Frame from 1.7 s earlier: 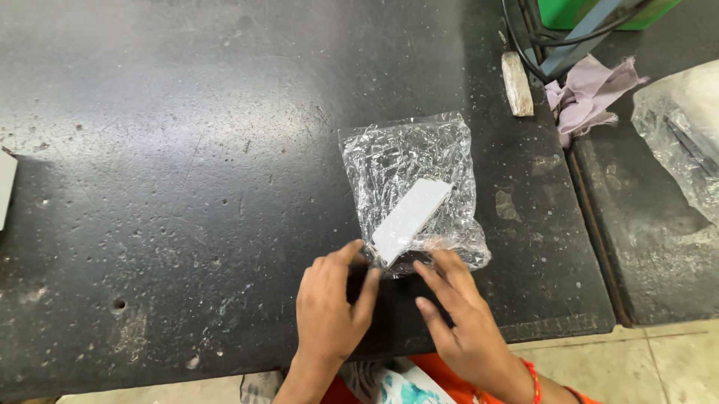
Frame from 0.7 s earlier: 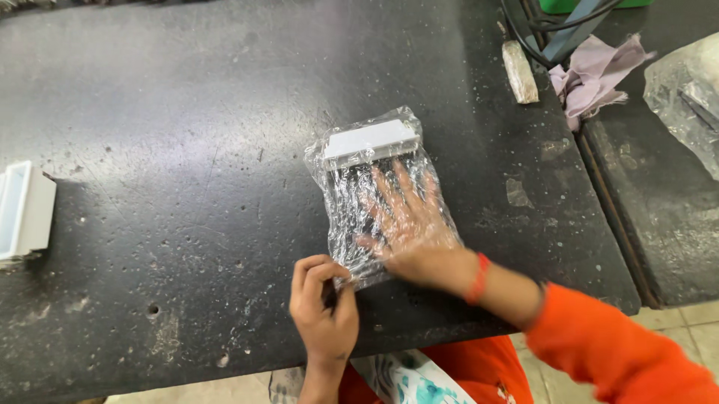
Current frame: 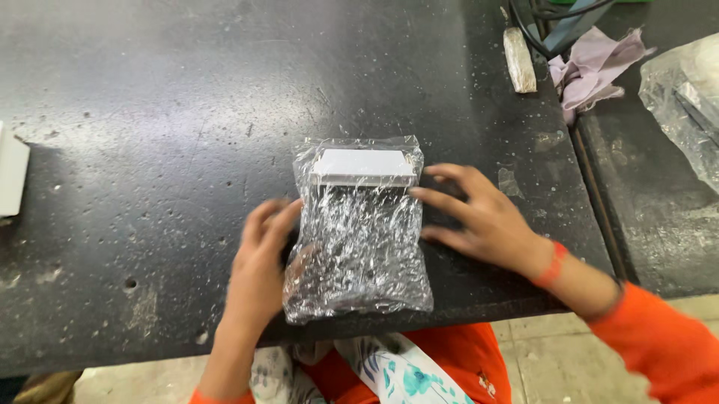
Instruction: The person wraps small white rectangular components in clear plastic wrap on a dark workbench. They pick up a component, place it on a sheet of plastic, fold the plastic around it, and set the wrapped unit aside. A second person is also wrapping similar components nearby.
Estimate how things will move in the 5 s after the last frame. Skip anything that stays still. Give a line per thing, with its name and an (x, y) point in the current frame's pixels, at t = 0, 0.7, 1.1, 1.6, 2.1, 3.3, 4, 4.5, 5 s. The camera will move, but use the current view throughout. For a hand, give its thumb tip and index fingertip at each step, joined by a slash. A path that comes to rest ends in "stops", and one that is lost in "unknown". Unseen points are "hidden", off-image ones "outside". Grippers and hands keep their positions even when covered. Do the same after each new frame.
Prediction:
white rectangular component: (363, 167) (367, 214) (369, 218) (354, 219) (376, 222) (371, 200) outside outside outside
clear plastic bag: (359, 230) (369, 238) (364, 224) (349, 214) (370, 222) (364, 203) outside outside outside
left hand: (300, 253)/(297, 214) (362, 252)/(347, 230) (353, 244)/(346, 227) (360, 255)/(352, 234) (349, 225)/(348, 210) (354, 208)/(342, 191) outside (23, 246)/outside outside
right hand: (431, 234)/(420, 195) (393, 240)/(387, 221) (388, 232)/(371, 205) (381, 231)/(382, 217) (392, 226)/(380, 220) (384, 197)/(382, 183) (397, 184)/(393, 173) (397, 177)/(392, 166) (394, 168)/(391, 160)

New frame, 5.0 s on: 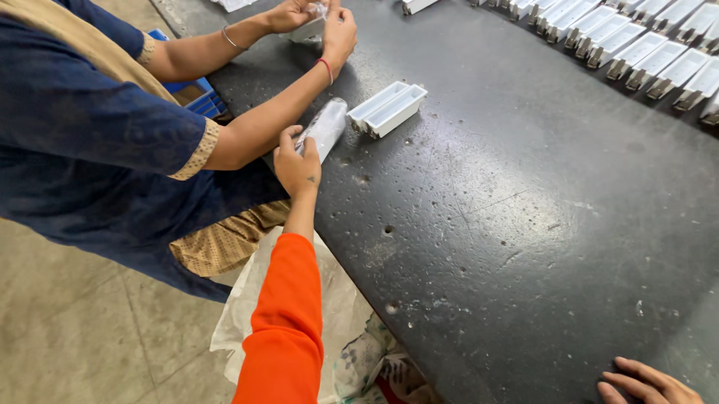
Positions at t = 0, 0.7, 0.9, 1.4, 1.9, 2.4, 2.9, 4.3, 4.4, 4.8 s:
white rectangular component: (324, 130) (333, 117) (339, 98) (337, 96) (339, 102) (339, 102) (339, 102) hidden hidden hidden
clear plastic bag: (324, 128) (333, 116) (339, 98) (337, 96) (339, 103) (339, 103) (339, 103) hidden hidden hidden
left hand: (308, 129)/(299, 117) (338, 132)/(315, 111) (345, 110)/(320, 86) (340, 105)/(305, 82) (423, 217)/(420, 209) (555, 364)/(553, 341) (565, 346)/(553, 287) (407, 256)/(401, 243) (320, 238)/(309, 225) (330, 367)/(300, 336)
right hand: (594, 365)/(598, 355) (589, 378)/(604, 372) (592, 382)/(604, 372) (587, 384)/(597, 372) (571, 392)/(580, 368) (576, 390)/(584, 365) (666, 367)/(629, 344) (619, 401)/(611, 388) (621, 402)/(614, 393) outside/(618, 402)

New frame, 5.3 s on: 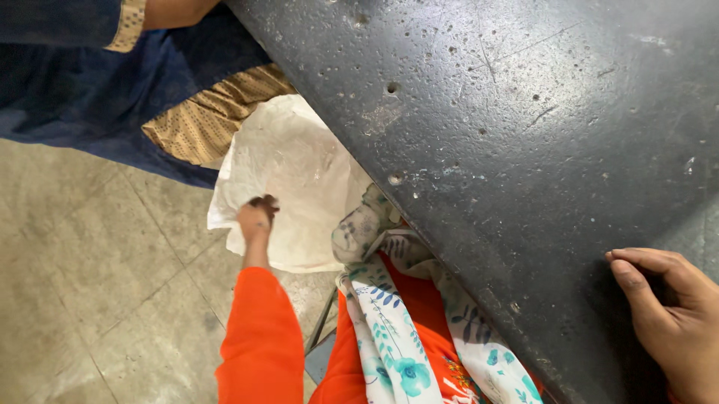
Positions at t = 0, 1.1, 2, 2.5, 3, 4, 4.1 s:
clear plastic bag: hidden (617, 220) (562, 195) (615, 236) (640, 244) (630, 270) (625, 268)
left hand: (271, 186)/(271, 198) (518, 222)/(521, 215) (532, 265)/(539, 236) (512, 152)/(421, 72) (620, 302)/(646, 223) (571, 205)/(590, 181) (562, 191)/(590, 169)
right hand: (623, 262)/(620, 260) (517, 287)/(531, 269) (486, 191)/(533, 143) (559, 227)/(594, 190) (569, 245)/(612, 198) (570, 320)/(615, 256) (560, 317)/(608, 252)

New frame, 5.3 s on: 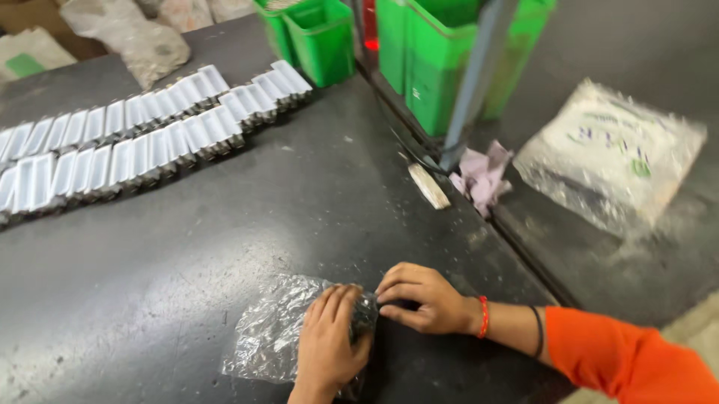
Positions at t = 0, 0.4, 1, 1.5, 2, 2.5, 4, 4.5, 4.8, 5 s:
clear plastic bag: (294, 333) (312, 312) (315, 281) (303, 273) (310, 265) (319, 259) (321, 258) (328, 260) (332, 257) (332, 253)
white rectangular component: (197, 138) (197, 138) (197, 138) (197, 138) (197, 138) (197, 138) (197, 138) (197, 138) (214, 147) (230, 156)
bunch of white rectangular components: (219, 128) (219, 128) (219, 128) (219, 128) (219, 128) (219, 128) (219, 128) (219, 128) (232, 134) (244, 139)
left hand: (361, 326)/(354, 288) (357, 291)/(355, 266) (358, 258)/(344, 253) (353, 253)/(337, 247) (355, 251)/(345, 240) (359, 246)/(349, 242) (363, 246)/(351, 239) (370, 247)/(357, 242) (371, 247)/(360, 243) (371, 244)/(360, 234)
right hand: (386, 315)/(383, 301) (407, 275)/(403, 262) (436, 257)/(423, 214) (323, 217)/(316, 207) (336, 217)/(330, 221) (338, 213)/(334, 218) (216, 117)/(217, 103) unknown

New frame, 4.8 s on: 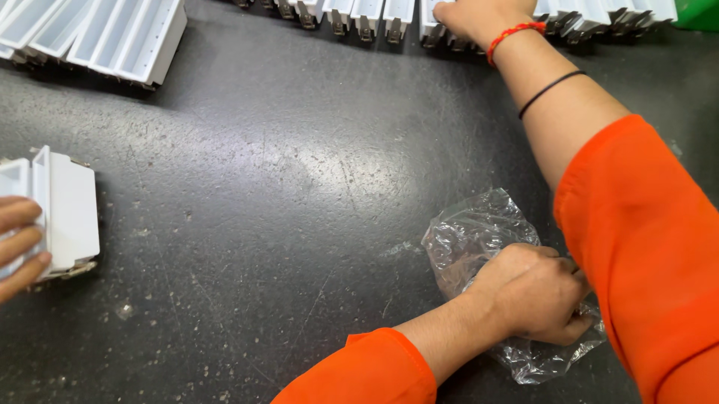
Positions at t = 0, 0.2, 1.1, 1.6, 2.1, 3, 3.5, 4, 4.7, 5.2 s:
clear plastic bag: (506, 278) (512, 277) (502, 278) (469, 244) (433, 324) outside outside outside outside outside
white rectangular component: (476, 39) (488, 68) (522, 156) (605, 310) outside outside outside outside outside outside
bunch of white rectangular components: (520, 33) (532, 55) (570, 127) (663, 284) (709, 364) stops
left hand: (583, 322)/(561, 295) (590, 321)/(575, 290) (580, 318)/(564, 289) (538, 277)/(544, 255) (465, 356)/(489, 338) outside/(488, 395) outside outside outside outside

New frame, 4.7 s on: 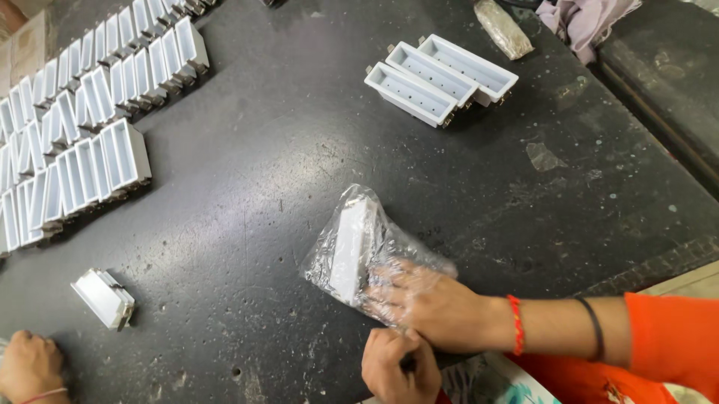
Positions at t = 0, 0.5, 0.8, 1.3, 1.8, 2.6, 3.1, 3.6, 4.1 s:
clear plastic bag: (376, 258) (366, 252) (366, 251) (344, 253) (332, 242) (362, 255) (357, 258) (358, 247) (353, 253)
white rectangular component: (353, 249) (329, 247) (328, 246) (305, 238) (309, 234) (360, 253) (354, 256) (360, 248) (356, 255)
left hand: (409, 327)/(409, 340) (421, 305)/(389, 306) (411, 302)/(399, 309) (356, 320)/(344, 314) (344, 286)/(333, 273) (383, 285)/(355, 271) (372, 271)/(360, 269) (373, 266)/(364, 255) (364, 276)/(344, 265)
right hand: (395, 324)/(374, 301) (374, 294)/(352, 250) (382, 304)/(351, 284) (402, 286)/(378, 259) (375, 236)/(346, 228) (398, 256)/(372, 239) (392, 245)/(382, 244) (390, 265)/(373, 246) (379, 271)/(356, 249)

